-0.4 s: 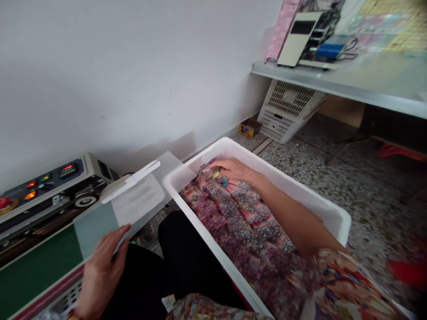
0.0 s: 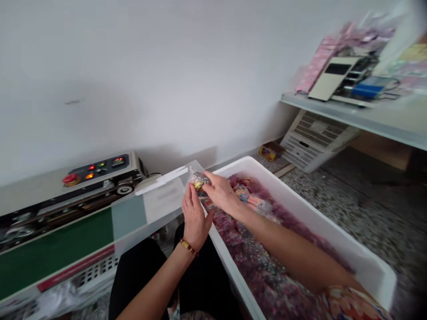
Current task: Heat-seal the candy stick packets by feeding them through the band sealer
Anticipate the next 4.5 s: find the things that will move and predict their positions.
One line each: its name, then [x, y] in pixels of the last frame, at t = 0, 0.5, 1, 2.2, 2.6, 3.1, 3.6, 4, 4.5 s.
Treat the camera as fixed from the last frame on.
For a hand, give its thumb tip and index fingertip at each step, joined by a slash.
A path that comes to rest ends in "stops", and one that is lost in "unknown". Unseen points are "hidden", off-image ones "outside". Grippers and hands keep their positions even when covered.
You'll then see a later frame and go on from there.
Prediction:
stack of candy stick packets: [198, 180] [170, 189] [169, 192] [164, 196] [153, 198] [163, 196] stops
candy stick packet: hidden hidden hidden [131, 209] [101, 219] [13, 255] [13, 255] hidden hidden
candy stick packet: hidden hidden hidden hidden hidden [142, 205] [131, 208] [85, 226] outside
left hand: [211, 206]/[194, 186] [177, 188]/[175, 185] [159, 190]/[151, 181] [136, 210]/[140, 197] [109, 216]/[115, 208] [148, 206]/[151, 196] [133, 208]/[138, 199] [109, 215]/[115, 207] [141, 210]/[143, 198]
right hand: [205, 183]/[199, 179] [169, 181]/[173, 185] [166, 184]/[169, 180] [163, 195]/[160, 185] [140, 198]/[139, 193] [158, 196]/[154, 192] [158, 195]/[154, 192] [144, 195]/[143, 193] [161, 194]/[158, 188]

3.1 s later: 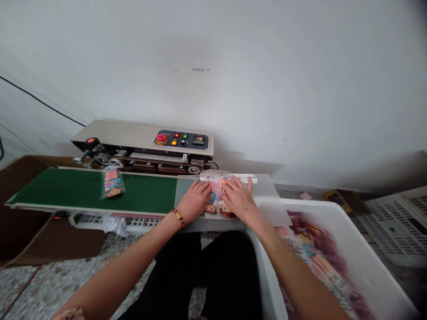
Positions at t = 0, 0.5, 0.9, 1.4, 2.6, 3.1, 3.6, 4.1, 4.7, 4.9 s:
stack of candy stick packets: [227, 196] [226, 196] [227, 196] [226, 196] [216, 194] [227, 197] [221, 195] [227, 196] [234, 195] [229, 195]
candy stick packet: [211, 196] [197, 192] [157, 185] [99, 181] hidden hidden hidden hidden hidden hidden
candy stick packet: hidden hidden [205, 193] [201, 192] [80, 180] hidden hidden hidden hidden hidden
candy stick packet: hidden hidden hidden hidden [172, 187] [116, 185] [116, 185] hidden hidden hidden
candy stick packet: hidden hidden hidden hidden hidden [206, 194] [153, 188] [153, 188] hidden hidden
candy stick packet: hidden hidden hidden hidden hidden hidden [213, 194] [191, 193] [128, 186] [128, 186]
candy stick packet: hidden hidden hidden hidden hidden hidden hidden hidden [215, 195] [199, 193]
left hand: [209, 197]/[213, 188] [196, 192]/[201, 184] [176, 186]/[181, 181] [201, 197]/[206, 186] [178, 191]/[182, 181] [203, 194]/[209, 184] [190, 191]/[195, 184] [189, 193]/[196, 183] [213, 199]/[219, 186] [198, 197]/[203, 184]
right hand: [224, 194]/[219, 187] [223, 193]/[219, 186] [212, 186]/[208, 181] [226, 194]/[223, 184] [213, 193]/[210, 183] [225, 196]/[222, 186] [214, 195]/[212, 185] [215, 196]/[213, 188] [233, 197]/[230, 188] [228, 198]/[225, 188]

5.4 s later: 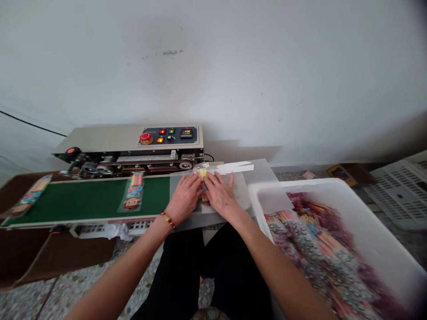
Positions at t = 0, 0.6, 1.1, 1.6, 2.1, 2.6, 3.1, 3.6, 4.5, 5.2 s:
stack of candy stick packets: [204, 187] [187, 189] [141, 187] hidden hidden hidden hidden hidden hidden hidden
stack of candy stick packets: hidden hidden hidden hidden [277, 216] [279, 218] [285, 214] [227, 180] [224, 189] [225, 189]
candy stick packet: hidden hidden hidden hidden hidden hidden hidden hidden [206, 190] [147, 190]
left hand: [196, 191]/[200, 180] [186, 193]/[190, 181] [138, 195]/[138, 183] unknown
right hand: [207, 188]/[202, 179] [284, 236]/[276, 222] [304, 246]/[299, 233] [308, 228]/[302, 215] [274, 212]/[272, 204] [285, 218]/[273, 211] [297, 218]/[302, 229] [234, 182]/[234, 171] [220, 184]/[214, 177] [214, 182]/[208, 174]

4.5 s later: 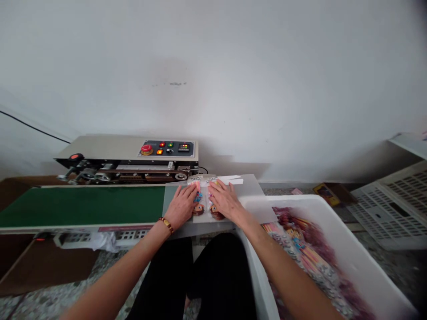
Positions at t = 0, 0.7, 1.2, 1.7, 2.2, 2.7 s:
stack of candy stick packets: [215, 199] [216, 199] [213, 200] [204, 199] [213, 200] [202, 201]
candy stick packet: [198, 199] [143, 196] [83, 199] [83, 199] hidden hidden
candy stick packet: hidden [204, 197] [190, 197] [144, 194] [86, 197] [86, 197]
candy stick packet: hidden hidden hidden [197, 198] [181, 197] [122, 198]
left hand: [195, 200]/[200, 189] [170, 198]/[175, 190] [189, 200]/[194, 189] [169, 195]/[174, 187] [179, 199]/[183, 187] [196, 199]/[200, 189]
right hand: [212, 195]/[206, 188] [207, 192]/[201, 185] [214, 198]/[209, 191] [200, 196]/[195, 191] [211, 200]/[207, 190] [206, 198]/[202, 189]

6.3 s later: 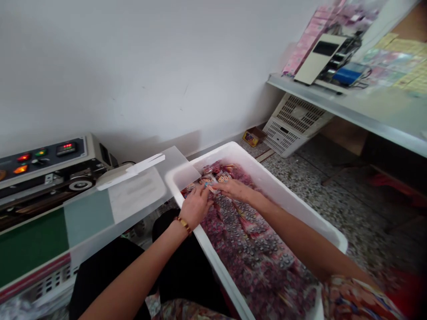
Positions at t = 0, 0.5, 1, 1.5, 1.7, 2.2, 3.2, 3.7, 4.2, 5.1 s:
stack of candy stick packets: [211, 187] [224, 177] [202, 174] [143, 184] [138, 184] [133, 190] [132, 191] [134, 189] [143, 183] [145, 182]
candy stick packet: hidden hidden hidden hidden hidden hidden hidden [91, 204] [61, 220] outside
candy stick packet: hidden hidden hidden hidden hidden hidden hidden hidden [102, 202] outside
left hand: [207, 200]/[208, 192] [205, 200]/[204, 194] [201, 184]/[194, 167] [143, 181]/[138, 172] [132, 181]/[124, 175] [125, 197]/[126, 186] [122, 197]/[127, 183] [113, 203]/[117, 189] [73, 220]/[82, 203] [59, 222]/[68, 208]

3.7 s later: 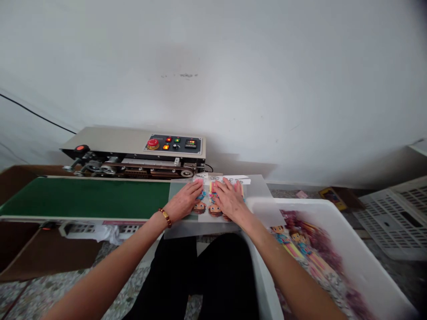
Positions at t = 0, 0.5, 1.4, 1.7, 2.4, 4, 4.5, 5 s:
stack of candy stick packets: [218, 197] [229, 197] [231, 198] [230, 197] [207, 199] hidden hidden hidden
candy stick packet: [199, 197] [173, 195] [70, 189] [70, 189] hidden hidden hidden hidden
candy stick packet: hidden [199, 197] [138, 190] [103, 190] [103, 190] hidden hidden hidden
candy stick packet: hidden hidden [200, 198] [196, 197] [117, 193] hidden hidden hidden
left hand: [199, 199]/[205, 189] [172, 197]/[181, 187] [166, 193]/[172, 184] [198, 199]/[204, 187] [199, 198]/[204, 187] unknown
right hand: [214, 196]/[210, 188] [199, 194]/[197, 189] [197, 193]/[194, 186] [224, 197]/[220, 189] [211, 195]/[209, 187] [306, 257]/[296, 237] [301, 266]/[287, 247] [340, 280]/[320, 264]

